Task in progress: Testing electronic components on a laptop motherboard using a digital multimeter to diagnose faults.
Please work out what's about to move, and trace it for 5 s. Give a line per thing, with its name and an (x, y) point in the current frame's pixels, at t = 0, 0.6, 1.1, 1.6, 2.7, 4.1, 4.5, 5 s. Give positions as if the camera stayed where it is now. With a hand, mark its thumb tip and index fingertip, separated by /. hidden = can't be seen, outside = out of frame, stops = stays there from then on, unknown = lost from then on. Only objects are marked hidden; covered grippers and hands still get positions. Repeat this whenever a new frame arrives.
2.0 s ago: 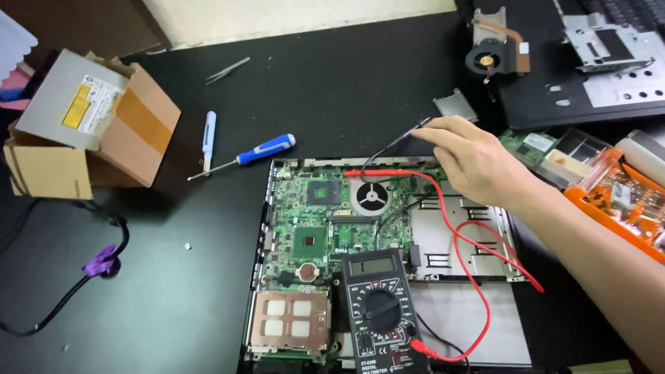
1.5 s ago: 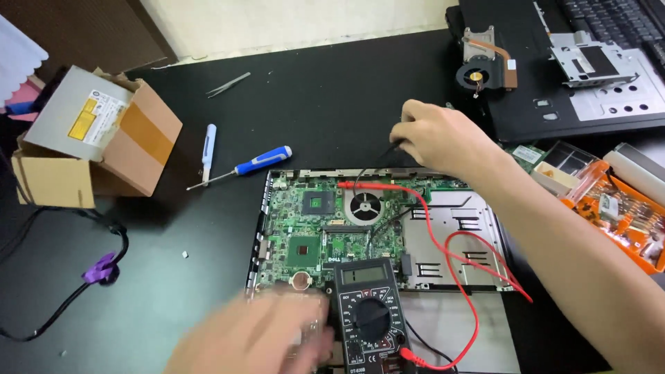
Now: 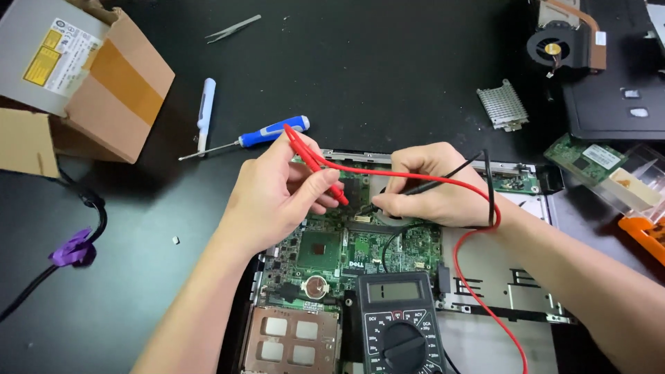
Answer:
red multimeter probe: (317, 166) (322, 175) (322, 175) (319, 172) (329, 178) (318, 183) (299, 157) (309, 148)
black multimeter probe: (407, 192) (412, 191) (413, 191) (412, 191) (424, 189) (413, 201) (415, 254) (352, 312)
left hand: (333, 174)/(323, 165) (342, 184)/(329, 172) (342, 185)/(328, 171) (338, 184)/(324, 175) (347, 189)/(343, 180) (340, 186)/(334, 190) (319, 159)/(322, 195) (322, 151)/(298, 189)
right hand: (373, 200)/(402, 206) (375, 198)/(404, 204) (374, 198)/(404, 203) (375, 197)/(407, 202) (379, 207)/(383, 201) (382, 210)/(385, 208) (385, 271)/(378, 278) outside/(395, 367)

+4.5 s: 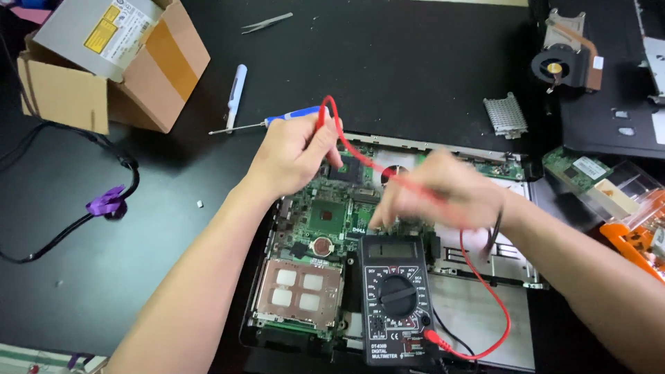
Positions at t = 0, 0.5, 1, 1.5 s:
red multimeter probe: (321, 125) (328, 122) (299, 111) (306, 122)
black multimeter probe: (410, 197) (356, 253) (369, 216) (355, 208)
black digital multimeter: (396, 297) (392, 306) (396, 258) (392, 254)
laptop base with green motherboard: (395, 245) (395, 245) (388, 207) (390, 207)
left hand: (337, 127)/(336, 160) (338, 127)/(315, 157) (311, 106)/(308, 130) (317, 117)/(316, 138)
right hand: (387, 206)/(381, 218) (411, 345)/(389, 296) (408, 335)/(382, 238) (400, 326)/(382, 241)

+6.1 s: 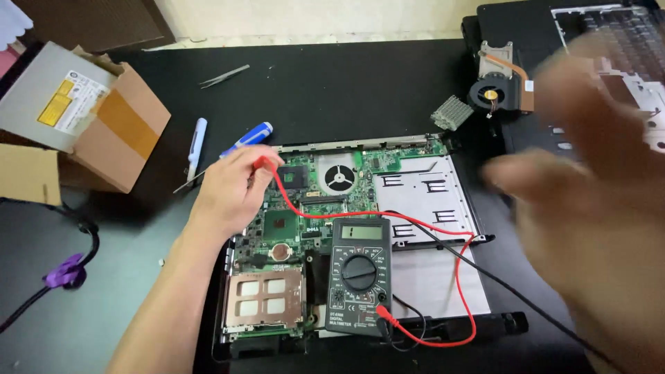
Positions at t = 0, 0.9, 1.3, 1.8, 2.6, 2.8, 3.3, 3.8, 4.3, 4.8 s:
red multimeter probe: (258, 165) (303, 177) (300, 176) (301, 178) (300, 177) (300, 177) (303, 178) (304, 178) (311, 183) (318, 191)
black multimeter probe: hidden (376, 180) (371, 181) (367, 178) (365, 176) (365, 176) (370, 171) (374, 169) (382, 165) (382, 164)
left hand: (270, 162)/(278, 165) (307, 180)/(300, 169) (308, 182)/(301, 169) (308, 181)/(301, 170) (307, 182)/(302, 169) (308, 182)/(301, 169) (309, 182)/(300, 172) (308, 181)/(301, 172) (316, 186)/(316, 179) (326, 196)/(333, 188)

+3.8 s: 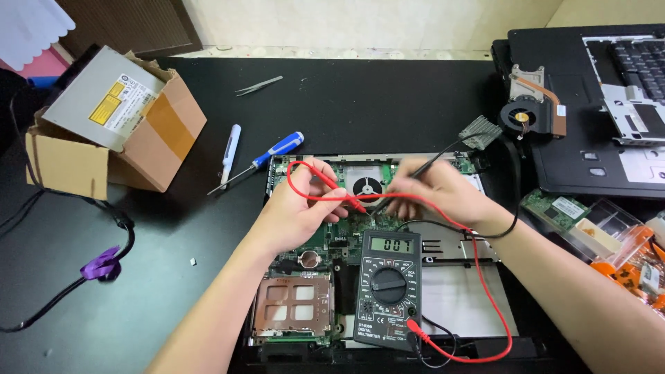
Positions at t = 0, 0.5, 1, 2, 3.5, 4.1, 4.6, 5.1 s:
red multimeter probe: (338, 190) (345, 196) (351, 203) stops
left hand: (342, 193)/(335, 183) (350, 199)/(350, 192) (359, 208)/(366, 202) stops
right hand: (392, 180)/(394, 195) (398, 174)/(401, 190) (396, 176)/(400, 192) (396, 175)/(400, 191) (397, 175)/(399, 192) (396, 174)/(398, 192) (396, 173)/(400, 190) (393, 179)/(402, 177)

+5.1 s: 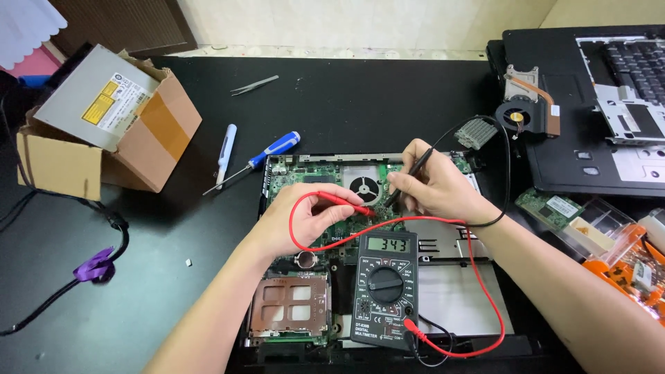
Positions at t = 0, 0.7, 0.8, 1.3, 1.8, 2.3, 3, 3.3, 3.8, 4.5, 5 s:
left hand: (354, 208)/(361, 203) (354, 208)/(361, 203) (355, 208)/(362, 203) (354, 208)/(362, 202) (354, 208)/(362, 202) (354, 207)/(363, 201) (354, 208)/(361, 203) (354, 208)/(361, 203) (351, 203)/(361, 200) (357, 211)/(363, 199) (367, 219)/(368, 207)

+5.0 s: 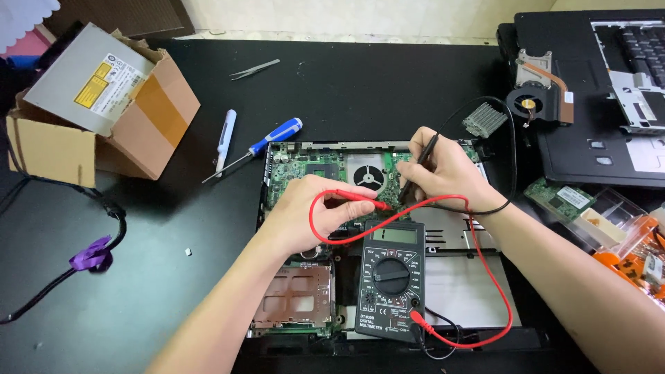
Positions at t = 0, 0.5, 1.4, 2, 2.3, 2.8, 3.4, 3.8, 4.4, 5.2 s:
red multimeter probe: (362, 199) (362, 200) (257, 160) (249, 201) (253, 203) (252, 203) (251, 198) (257, 205) stops
black multimeter probe: (419, 165) (419, 167) (374, 173) (287, 193) (287, 193) (289, 199) (293, 193) stops
left hand: (374, 208)/(374, 196) (374, 206)/(372, 198) (260, 154)/(277, 159) (263, 202)/(267, 204) (263, 202)/(269, 206) (266, 206)/(269, 204) (268, 202)/(274, 207) (273, 210)/(278, 213) (266, 225)/(267, 213) (268, 218)/(269, 208)
right hand: (398, 171)/(409, 164) (399, 170)/(409, 163) (348, 191)/(354, 182) (281, 212)/(278, 199) (279, 212)/(276, 201) (283, 213)/(279, 202) (285, 207)/(283, 197) (286, 208)/(283, 197) (283, 218)/(279, 206) (283, 216)/(279, 209)

